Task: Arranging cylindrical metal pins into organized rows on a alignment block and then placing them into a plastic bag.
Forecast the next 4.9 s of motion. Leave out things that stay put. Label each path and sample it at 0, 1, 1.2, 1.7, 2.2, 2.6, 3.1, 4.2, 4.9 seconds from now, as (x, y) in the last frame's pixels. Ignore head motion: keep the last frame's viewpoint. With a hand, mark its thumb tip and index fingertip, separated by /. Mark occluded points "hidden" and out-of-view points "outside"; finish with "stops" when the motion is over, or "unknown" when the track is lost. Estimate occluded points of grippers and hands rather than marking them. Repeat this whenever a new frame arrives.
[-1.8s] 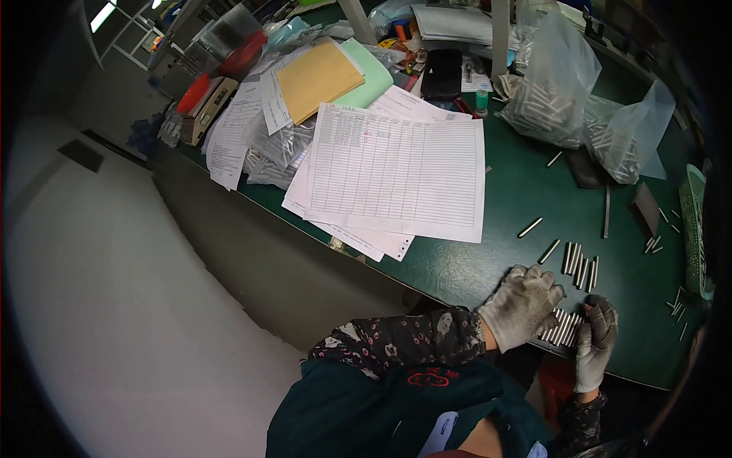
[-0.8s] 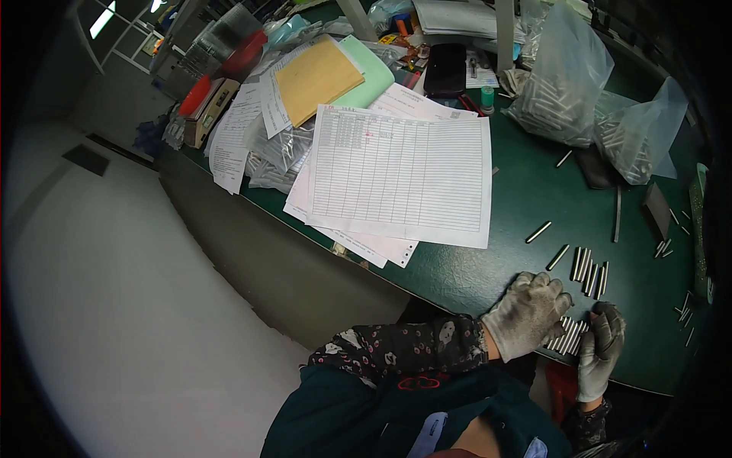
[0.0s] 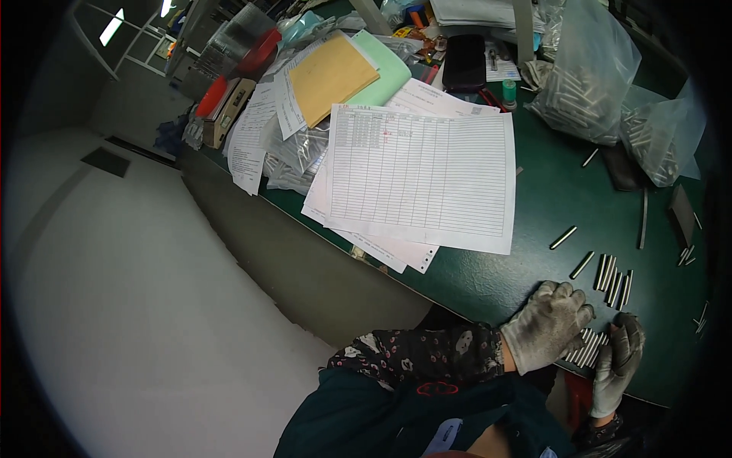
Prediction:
left hand: (576, 342)/(581, 312) (578, 336)/(580, 310) (575, 333)/(578, 309) (556, 368)/(582, 319) (563, 369)/(586, 316) (555, 395)/(598, 333) (544, 397)/(591, 333) (526, 366)/(583, 304) (546, 345)/(577, 310)
right hand: (606, 347)/(614, 329) (606, 346)/(613, 328) (603, 346)/(613, 324) (585, 374)/(608, 319) (574, 374)/(592, 315) (584, 392)/(600, 334) (574, 392)/(594, 334) (576, 386)/(622, 312) (574, 373)/(605, 322)

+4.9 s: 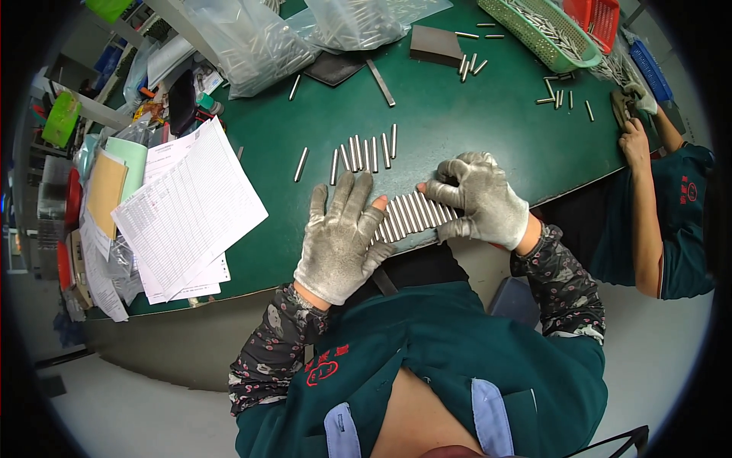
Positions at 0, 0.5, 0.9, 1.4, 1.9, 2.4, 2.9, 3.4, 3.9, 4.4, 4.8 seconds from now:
bunch of metal pins: (412, 215) (407, 217) (393, 220) (377, 228) (388, 227) (391, 251) (384, 262) (361, 226) (358, 191) (386, 192) (454, 148)
left hand: (387, 249)/(382, 201) (389, 247)/(385, 198) (370, 241)/(347, 191) (349, 243)/(322, 256) (374, 240)/(366, 237) (372, 264)/(410, 265) (407, 270)/(416, 246) (397, 232)/(381, 188) (393, 223)/(372, 160) (409, 240)/(410, 163) (396, 201)/(389, 167)
right hand: (439, 246)/(423, 185) (421, 251)/(405, 191) (428, 237)/(416, 167) (413, 221)/(401, 182) (371, 245)/(365, 206) (378, 266)/(378, 246) (380, 236)/(361, 256) (327, 237)/(330, 217) (335, 212)/(343, 169) (355, 201)/(359, 188) (428, 143)/(435, 139)

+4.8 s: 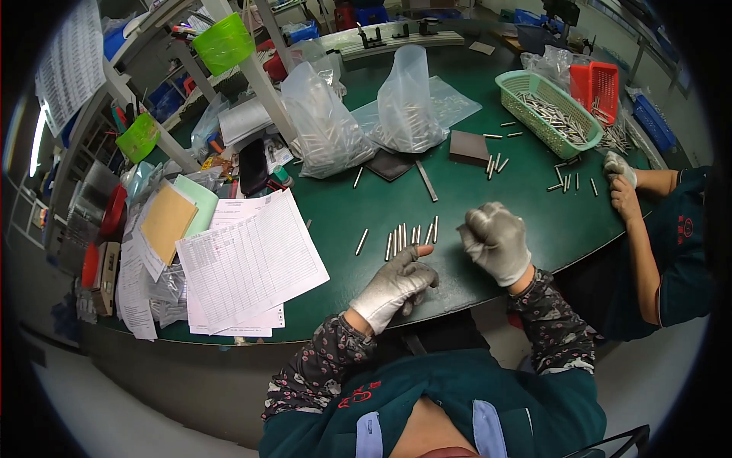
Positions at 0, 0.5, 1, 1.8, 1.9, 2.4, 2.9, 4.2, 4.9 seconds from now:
bunch of metal pins: (480, 235) (437, 235) (431, 243) (451, 233) (453, 233) (489, 228) (427, 87) (413, 119) (418, 116)
left hand: (436, 275)/(429, 250) (431, 223)/(438, 207) (425, 213)/(434, 217) (393, 218)/(412, 220) (393, 220)/(410, 222) (385, 229)/(399, 230) (394, 125)/(399, 101) (378, 143)/(384, 125) (370, 101)/(377, 100)
right hand: (461, 231)/(467, 228) (433, 214)/(422, 215) (434, 222)/(419, 217) (454, 206)/(446, 216) (455, 206)/(450, 217) (477, 223)/(479, 222) (414, 53)/(409, 64) (412, 118)/(421, 115) (449, 105)/(437, 98)

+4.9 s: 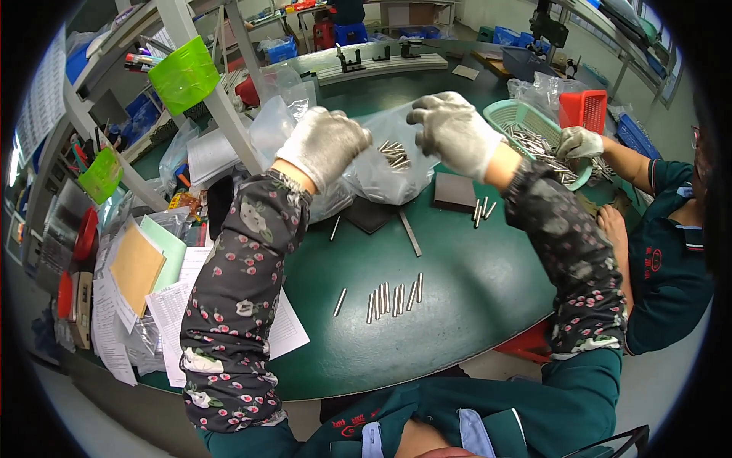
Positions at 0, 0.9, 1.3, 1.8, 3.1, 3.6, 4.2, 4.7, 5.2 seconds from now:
small cluster of metal pins: (483, 211) (474, 211) (476, 242) (433, 284) hidden hidden hidden hidden hidden
left hand: (342, 146)/(350, 145) (344, 146)/(377, 104) (344, 309)/(346, 275) (396, 329)/(393, 298) (387, 324)/(375, 278) (372, 321)/(357, 274) (377, 330)/(361, 280) (368, 325)/(359, 290) (347, 311)/(350, 294)
right hand: (429, 148)/(416, 141) (461, 233)/(468, 197) (463, 256)/(469, 230) (479, 284)/(469, 261) (430, 292)/(440, 277) (407, 321)/(400, 268) (408, 316)/(404, 270) (398, 318)/(396, 270) (388, 312)/(391, 296)

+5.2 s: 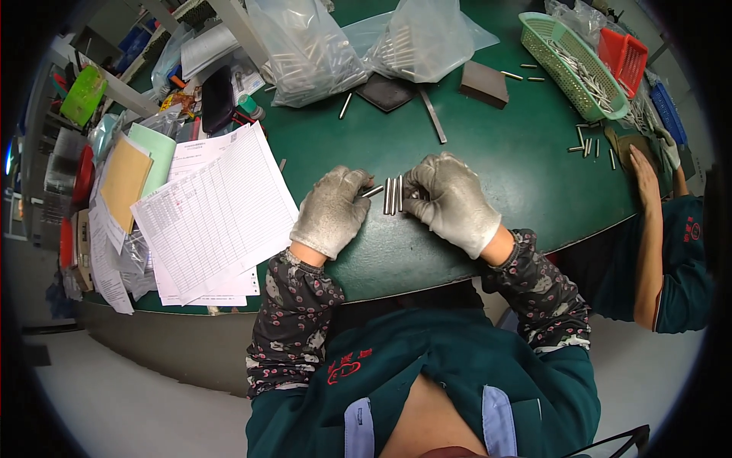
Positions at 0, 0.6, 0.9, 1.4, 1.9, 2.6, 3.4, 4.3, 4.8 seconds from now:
bunch of metal pins: (398, 195) (419, 188) (421, 188) (420, 208) (413, 209) (409, 208) (414, 205) (420, 212) (419, 217)
few metal pins: hidden hidden hidden hidden (592, 144) (569, 139) (505, 189) hidden hidden
left hand: (359, 203)/(365, 183) (385, 212)/(384, 171) (399, 220)/(398, 174) (404, 238)/(403, 187) (392, 241)/(390, 189) (389, 234)/(379, 191) (391, 225)/(385, 187) (392, 232)/(386, 195) (397, 231)/(385, 201)
right hand: (408, 206)/(413, 186) (458, 209)/(462, 170) (444, 218)/(436, 161) (440, 237)/(431, 182) (447, 227)/(439, 179) (558, 150)/(562, 139) (505, 188)/(492, 178) (535, 77)/(526, 65) (512, 79)/(514, 74)

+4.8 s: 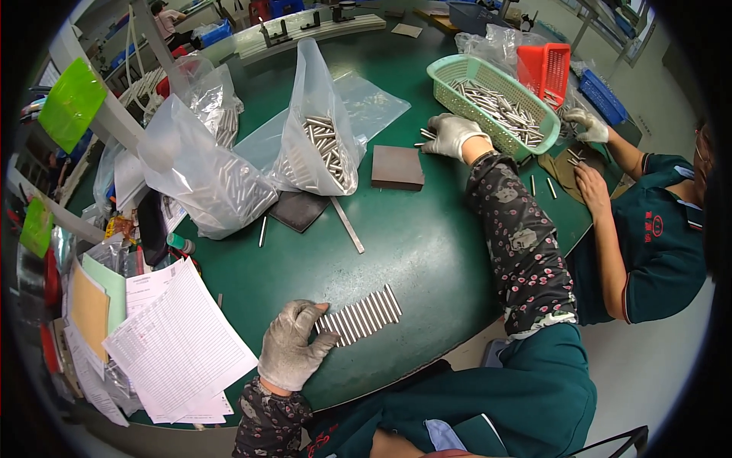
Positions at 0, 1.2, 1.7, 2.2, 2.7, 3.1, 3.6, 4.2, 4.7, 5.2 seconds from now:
bunch of metal pins: (358, 317) (363, 303) (366, 303) (350, 318) (370, 391) (357, 386) (347, 312) (370, 266) (306, 278) (311, 261)
left hand: (339, 338)/(322, 310) (332, 322)/(322, 297) (311, 317)/(301, 318) (339, 319)/(337, 316) (342, 390)/(392, 360) (380, 382)/(387, 371) (384, 313)/(374, 293) (341, 232)/(378, 234) (273, 253)/(299, 238) (263, 245)/(302, 216)
right hand: (430, 139)/(432, 131) (397, 312)/(388, 269) (387, 261)/(379, 249) (338, 311)/(333, 301) (358, 385)/(360, 379) (351, 390)/(331, 378) (322, 326)/(303, 274) (363, 231)/(367, 220) (281, 272)/(278, 256) (276, 237)/(286, 233)

